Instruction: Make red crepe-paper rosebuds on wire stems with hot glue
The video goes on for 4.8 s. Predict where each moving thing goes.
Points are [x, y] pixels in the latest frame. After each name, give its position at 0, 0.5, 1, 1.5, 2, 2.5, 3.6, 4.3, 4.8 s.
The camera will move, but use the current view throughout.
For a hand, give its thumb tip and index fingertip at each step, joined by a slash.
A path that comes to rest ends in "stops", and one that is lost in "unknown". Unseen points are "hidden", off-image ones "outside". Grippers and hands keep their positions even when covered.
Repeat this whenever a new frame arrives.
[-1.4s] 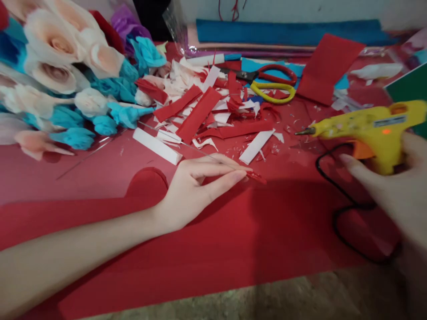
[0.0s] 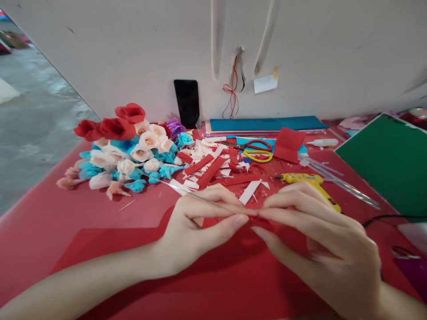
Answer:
wire stem with red crepe-paper bud: [254, 213] [252, 213] [255, 220] [256, 226] [256, 226] [261, 203] [249, 212] [250, 213] [242, 211]
left hand: [243, 220]/[264, 215] [241, 215]/[260, 213] [244, 221]/[261, 221] [248, 227]/[261, 225] [250, 232]/[259, 225] [231, 200]/[239, 211] [229, 221]/[237, 228] [240, 194]/[252, 199] [221, 168]/[220, 177]
right hand: [260, 223]/[257, 217] [262, 222]/[259, 223] [260, 224]/[262, 223] [260, 232]/[263, 232] [256, 231]/[262, 231] [272, 205]/[279, 208] [251, 209]/[247, 231] [237, 247]/[232, 268] [232, 238]/[226, 255]

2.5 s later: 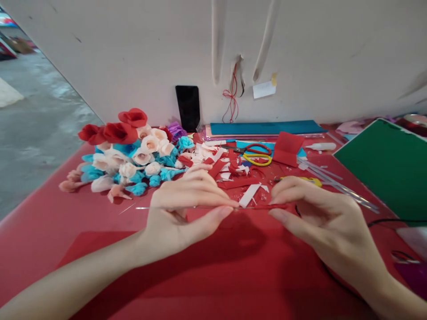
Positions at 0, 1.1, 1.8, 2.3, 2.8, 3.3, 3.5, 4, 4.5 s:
wire stem with red crepe-paper bud: [259, 207] [248, 215] [248, 217] [241, 215] [246, 206] [244, 207] [244, 208] [244, 209] [247, 213]
left hand: [230, 204]/[238, 214] [228, 225]/[236, 231] [239, 198]/[251, 203] [220, 172]/[220, 181] [206, 169]/[205, 166] [236, 204]/[239, 207] [235, 206]/[239, 212] [236, 208]/[240, 211] [242, 214]/[244, 218]
right hand: [270, 209]/[277, 212] [249, 213]/[246, 234] [236, 250]/[232, 270] [231, 241]/[226, 258] [244, 225]/[253, 249] [244, 229]/[248, 251] [243, 230]/[248, 254] [244, 227]/[238, 241] [244, 232]/[238, 248]

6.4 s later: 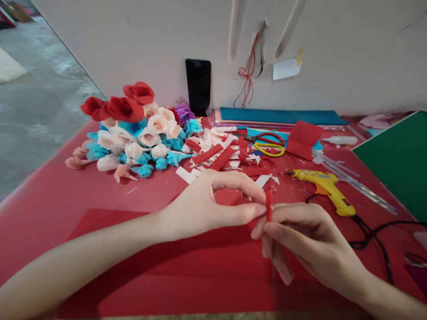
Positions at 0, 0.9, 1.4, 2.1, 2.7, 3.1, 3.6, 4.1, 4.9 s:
right hand: [264, 228]/[255, 241] [262, 232]/[252, 244] [261, 232]/[252, 245] [265, 232]/[260, 250] [263, 228]/[257, 243] [264, 229]/[259, 242] [265, 229]/[263, 244] [261, 232]/[267, 251] [257, 236]/[266, 247]

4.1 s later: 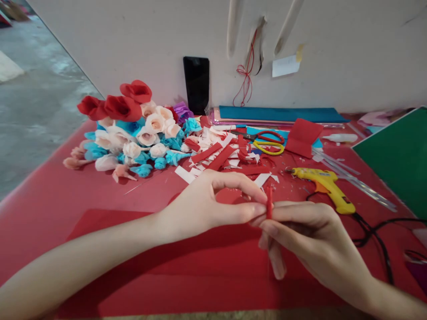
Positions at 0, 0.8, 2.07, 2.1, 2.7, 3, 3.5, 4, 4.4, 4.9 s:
left hand: [260, 207]/[265, 209] [257, 208]/[257, 210] [257, 208]/[257, 211] [257, 208]/[256, 212] [256, 204]/[250, 208] [254, 202]/[251, 206] [257, 205]/[254, 207] [254, 202]/[252, 208] [256, 202]/[261, 203] [262, 201]/[266, 206]
right hand: [260, 230]/[266, 250] [255, 235]/[265, 245] [258, 229]/[263, 245] [258, 229]/[264, 246] [265, 222]/[266, 241] [264, 220]/[265, 241] [257, 226]/[263, 244] [258, 226]/[263, 246] [261, 223]/[263, 242] [260, 221]/[264, 239]

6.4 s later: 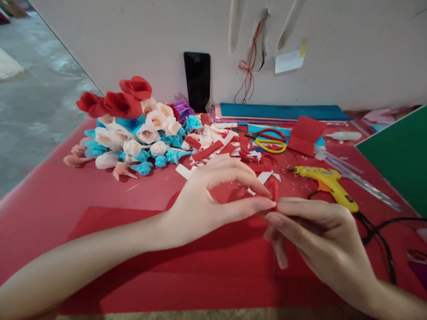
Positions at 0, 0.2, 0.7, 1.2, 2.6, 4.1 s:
wire stem with red crepe-paper bud: [275, 196] [271, 197] [273, 198] [271, 196] [266, 200] [270, 195]
left hand: [270, 203]/[270, 201] [272, 203]/[267, 204] [268, 202]/[263, 208] [272, 204]/[264, 202] [263, 199]/[254, 206] [269, 203]/[264, 204]
right hand: [268, 221]/[272, 242] [264, 225]/[268, 246] [265, 223]/[273, 248] [264, 221]/[267, 242] [262, 228]/[269, 255] [264, 221]/[266, 239]

